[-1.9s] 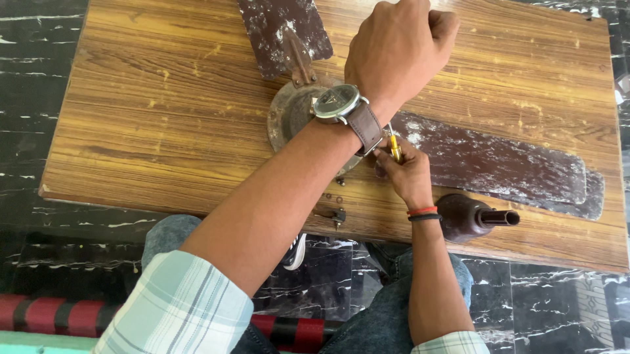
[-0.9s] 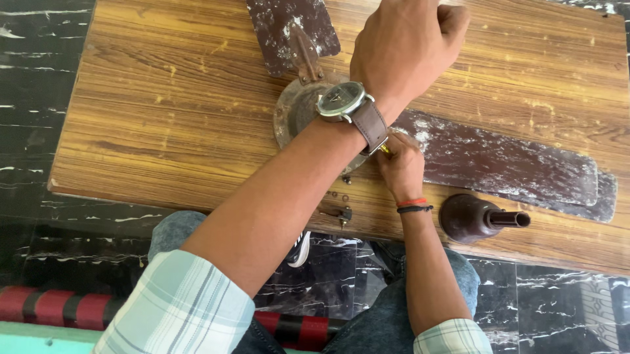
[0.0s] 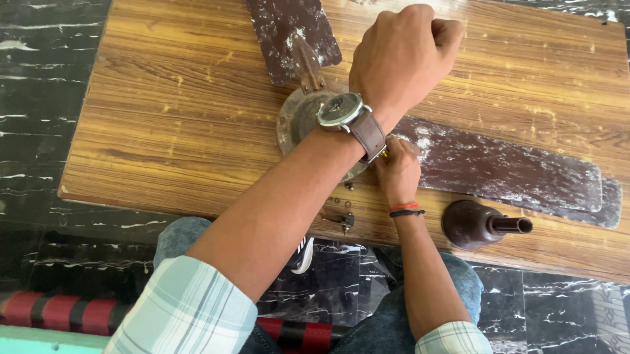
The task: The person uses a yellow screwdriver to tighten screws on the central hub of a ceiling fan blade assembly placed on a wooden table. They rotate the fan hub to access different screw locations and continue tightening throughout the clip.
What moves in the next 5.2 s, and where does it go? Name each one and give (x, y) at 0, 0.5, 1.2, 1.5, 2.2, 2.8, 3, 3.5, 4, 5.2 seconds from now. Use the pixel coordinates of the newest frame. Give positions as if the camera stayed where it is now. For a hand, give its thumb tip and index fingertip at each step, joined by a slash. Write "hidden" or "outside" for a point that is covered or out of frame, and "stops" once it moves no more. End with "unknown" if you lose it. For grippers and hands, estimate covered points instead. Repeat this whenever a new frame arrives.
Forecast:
left hand: (449, 20)/(424, 54) (452, 22)/(426, 56) (446, 21)/(425, 49) (451, 21)/(431, 40) (449, 21)/(428, 39) (451, 20)/(432, 31) (447, 22)/(425, 46) (451, 20)/(426, 47) (445, 19)/(420, 50) (450, 20)/(423, 53)

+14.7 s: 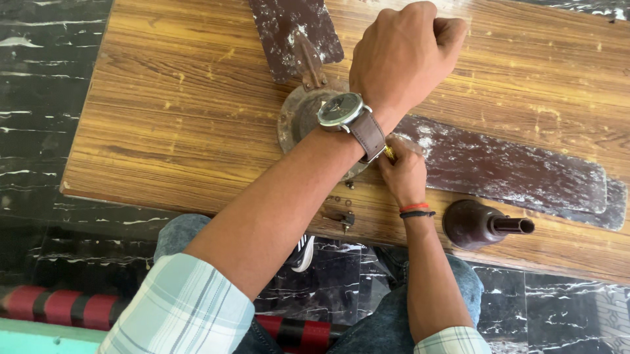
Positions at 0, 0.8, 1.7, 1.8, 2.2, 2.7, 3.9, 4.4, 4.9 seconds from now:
yellow screwdriver: (389, 151) (388, 149) (400, 131) (398, 138) (367, 180) (359, 185) (404, 135) hidden hidden
left hand: (457, 19)/(426, 53) (454, 17)/(424, 49) (456, 16)/(429, 44) (454, 15)/(430, 40) (453, 16)/(429, 42) (453, 18)/(428, 46) (461, 21)/(432, 47) (458, 18)/(430, 44) (457, 21)/(429, 52)
right hand: (383, 154)/(385, 141) (379, 152)/(386, 143) (401, 142)/(412, 121) (395, 143)/(399, 131) (358, 186)/(363, 180) (355, 188)/(359, 183) (392, 134)/(394, 132) (388, 139)/(390, 134) (388, 137)/(392, 137)

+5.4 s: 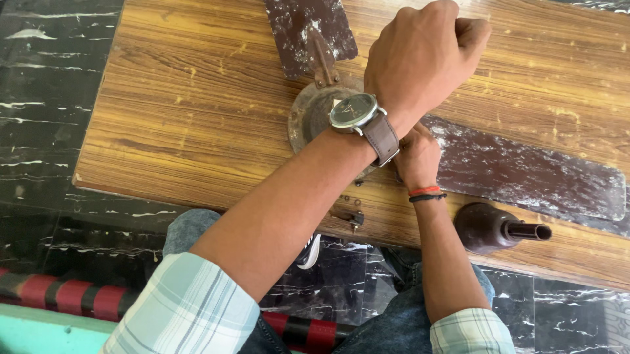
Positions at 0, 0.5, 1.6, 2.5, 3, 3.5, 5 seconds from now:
yellow screwdriver: hidden hidden (407, 142) (408, 139) (406, 140) (407, 141) (436, 124)
right hand: (398, 138)/(397, 136) (398, 135)/(401, 133) (399, 140)/(402, 134) (400, 139)/(406, 131) (398, 139)/(402, 131) (398, 138)/(402, 132) (432, 119)/(452, 106)

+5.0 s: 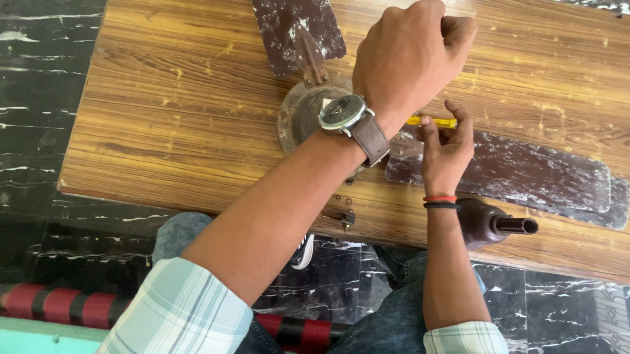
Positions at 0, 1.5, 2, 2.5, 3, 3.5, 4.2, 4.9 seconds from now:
yellow screwdriver: (429, 122) (414, 124) (415, 123) (416, 123) (413, 124) hidden hidden hidden
left hand: (458, 18)/(436, 40) (469, 21)/(438, 48) (467, 20)/(436, 52) stops
right hand: (425, 118)/(444, 104) (416, 127)/(421, 103) (414, 127)/(418, 107) (408, 125)/(433, 118) (405, 126)/(419, 121) (406, 125)/(418, 122) (409, 123)/(416, 122) (404, 126)/(417, 125)

